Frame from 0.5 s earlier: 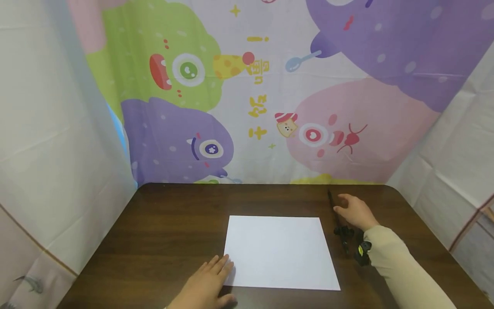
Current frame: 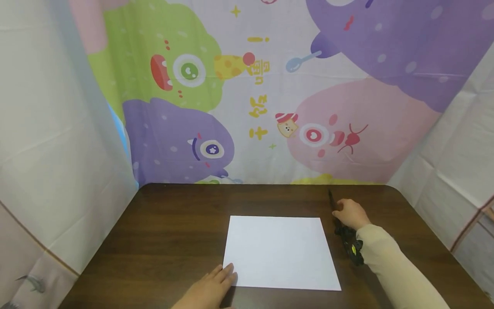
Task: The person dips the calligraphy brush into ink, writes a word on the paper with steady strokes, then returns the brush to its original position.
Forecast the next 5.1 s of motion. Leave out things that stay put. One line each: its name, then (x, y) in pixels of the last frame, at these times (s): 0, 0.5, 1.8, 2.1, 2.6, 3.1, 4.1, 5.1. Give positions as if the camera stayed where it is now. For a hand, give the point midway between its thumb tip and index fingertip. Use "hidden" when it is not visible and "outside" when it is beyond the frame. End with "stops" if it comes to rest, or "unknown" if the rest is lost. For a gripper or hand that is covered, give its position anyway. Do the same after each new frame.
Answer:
dark calligraphy brush: (338, 220) (338, 220) (337, 219) (337, 212) (344, 199) (358, 190) (401, 190) (402, 201)
right hand: (329, 206) (331, 209) (329, 208) (329, 202) (335, 192) (347, 183) (386, 191) (388, 202)

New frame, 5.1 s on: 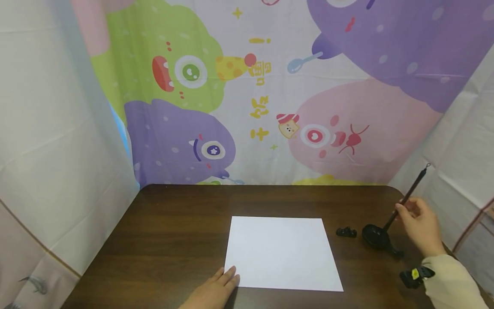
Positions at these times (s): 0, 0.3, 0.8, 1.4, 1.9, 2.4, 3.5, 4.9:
dark calligraphy brush: (404, 202) (405, 199) (411, 194) (397, 187) (362, 180) (325, 181) (269, 192) (242, 200)
right hand: (389, 203) (393, 200) (398, 195) (381, 189) (349, 183) (315, 183) (263, 195) (237, 200)

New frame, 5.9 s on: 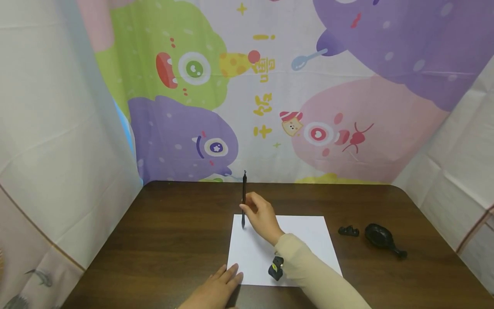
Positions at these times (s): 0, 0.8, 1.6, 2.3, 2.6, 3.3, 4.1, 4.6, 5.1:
dark calligraphy brush: (244, 201) (245, 203) (244, 208) (247, 205) (251, 197) (252, 196) (253, 200) (255, 203) (256, 206)
right hand: (240, 201) (240, 203) (240, 209) (243, 207) (246, 199) (247, 197) (247, 201) (250, 204) (251, 207)

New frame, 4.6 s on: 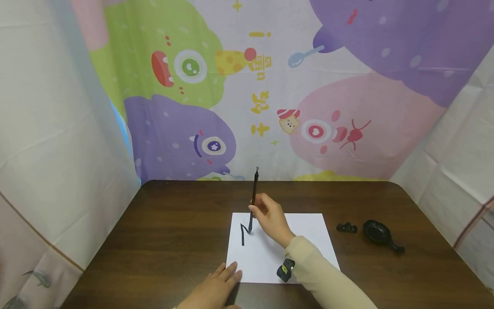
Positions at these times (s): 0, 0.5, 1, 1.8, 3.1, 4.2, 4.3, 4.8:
dark calligraphy brush: (253, 202) (254, 204) (256, 203) (256, 203) (257, 197) (259, 194) (260, 195) (263, 197)
right hand: (248, 202) (249, 205) (251, 204) (250, 203) (251, 197) (253, 194) (254, 195) (257, 197)

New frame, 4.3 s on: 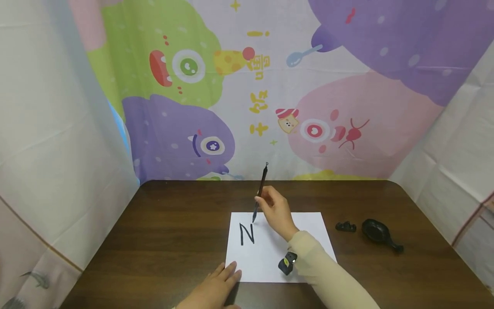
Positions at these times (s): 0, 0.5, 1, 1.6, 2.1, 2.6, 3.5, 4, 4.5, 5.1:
dark calligraphy brush: (259, 195) (262, 197) (263, 198) (264, 200) (265, 202) (265, 204) (268, 202) (269, 200) (270, 198) (270, 195)
right hand: (253, 194) (256, 197) (257, 199) (257, 201) (258, 203) (259, 205) (262, 202) (263, 201) (264, 198) (263, 195)

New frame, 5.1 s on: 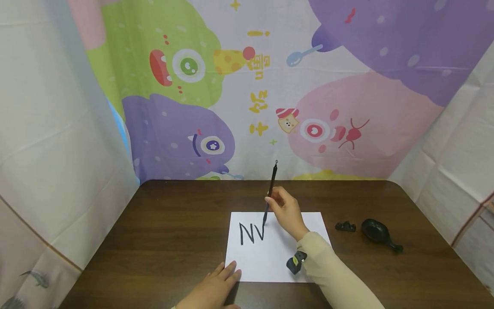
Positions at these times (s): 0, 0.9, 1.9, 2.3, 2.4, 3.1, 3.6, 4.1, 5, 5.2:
dark calligraphy brush: (269, 195) (273, 191) (271, 196) (272, 198) (272, 199) (272, 202) (273, 204) (273, 205) (289, 193) (289, 193)
right hand: (263, 195) (266, 191) (265, 197) (265, 198) (266, 199) (266, 202) (266, 205) (266, 207) (281, 195) (280, 195)

